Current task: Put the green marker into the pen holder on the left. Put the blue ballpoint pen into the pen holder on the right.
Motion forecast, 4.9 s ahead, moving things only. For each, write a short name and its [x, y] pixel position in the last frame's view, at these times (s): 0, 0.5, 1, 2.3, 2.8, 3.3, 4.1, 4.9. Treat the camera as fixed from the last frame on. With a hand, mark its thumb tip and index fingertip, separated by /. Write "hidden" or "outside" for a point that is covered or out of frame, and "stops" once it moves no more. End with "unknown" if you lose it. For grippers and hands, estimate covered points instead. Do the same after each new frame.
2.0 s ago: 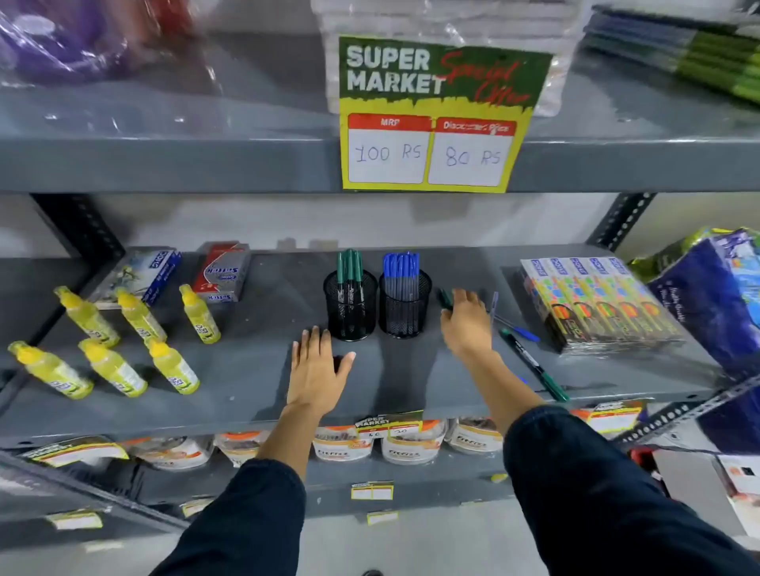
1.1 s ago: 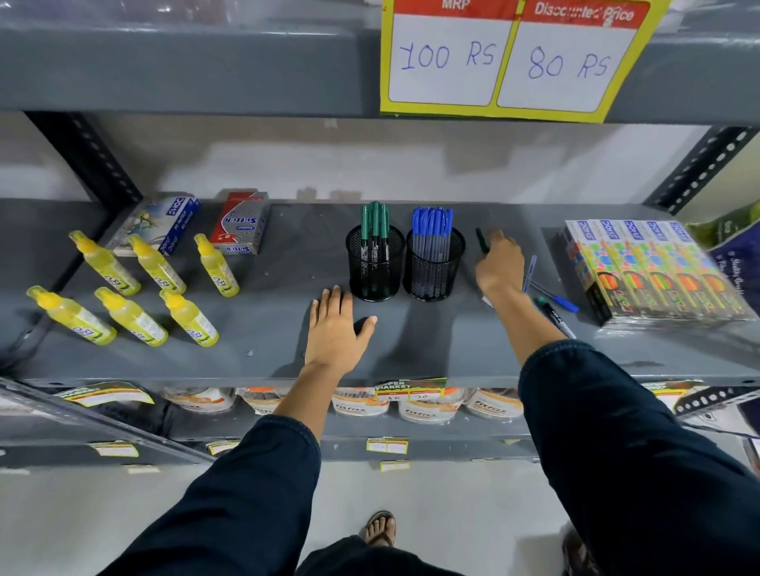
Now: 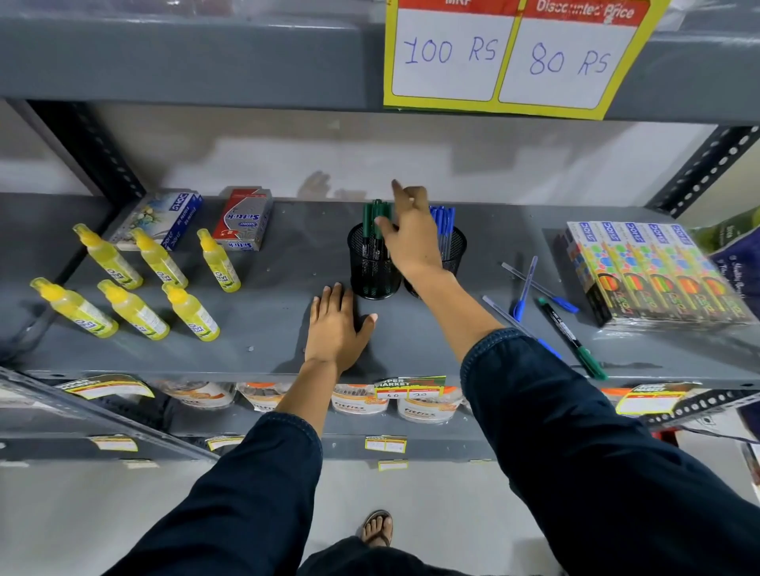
blue ballpoint pen: [525, 289] [525, 289] [525, 289] [525, 289] [527, 286] [525, 261] [434, 229] hidden
right hand: [383, 218]/[394, 183] [515, 299]/[514, 282] [547, 351]/[551, 332] [461, 210]/[465, 191] [515, 308]/[533, 297] [543, 258]/[550, 239] [445, 214]/[437, 201] [560, 314]/[565, 303]

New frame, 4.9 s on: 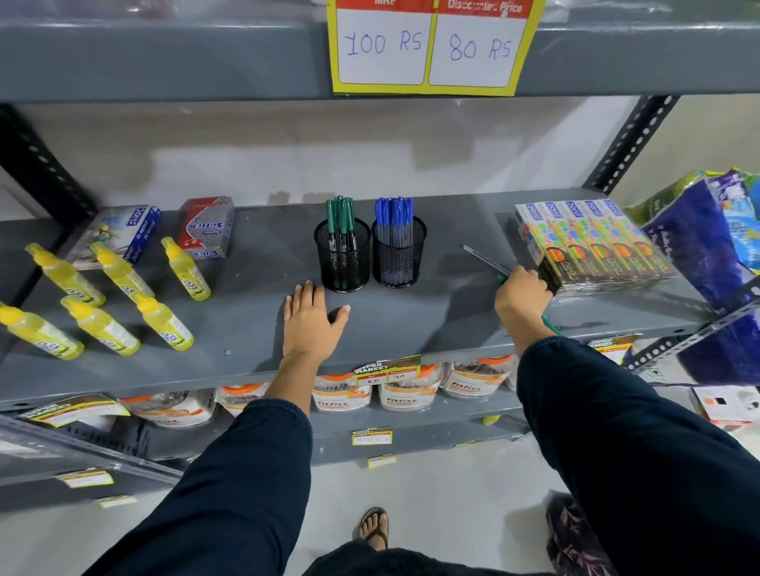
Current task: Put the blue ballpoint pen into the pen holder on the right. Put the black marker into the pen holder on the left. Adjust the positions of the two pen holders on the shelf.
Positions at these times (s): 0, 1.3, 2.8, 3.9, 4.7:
blue ballpoint pen: [493, 265] [435, 182] hidden hidden hidden
black marker with green cap: hidden hidden [528, 297] [337, 218] hidden
left hand: [344, 303]/[319, 283] [343, 303]/[318, 280] [344, 304]/[319, 285] [343, 303]/[316, 280] [363, 265]/[330, 226]
right hand: [517, 287]/[521, 277] [452, 147]/[459, 137] [543, 312]/[553, 290] [341, 219]/[341, 197] [385, 259]/[420, 210]

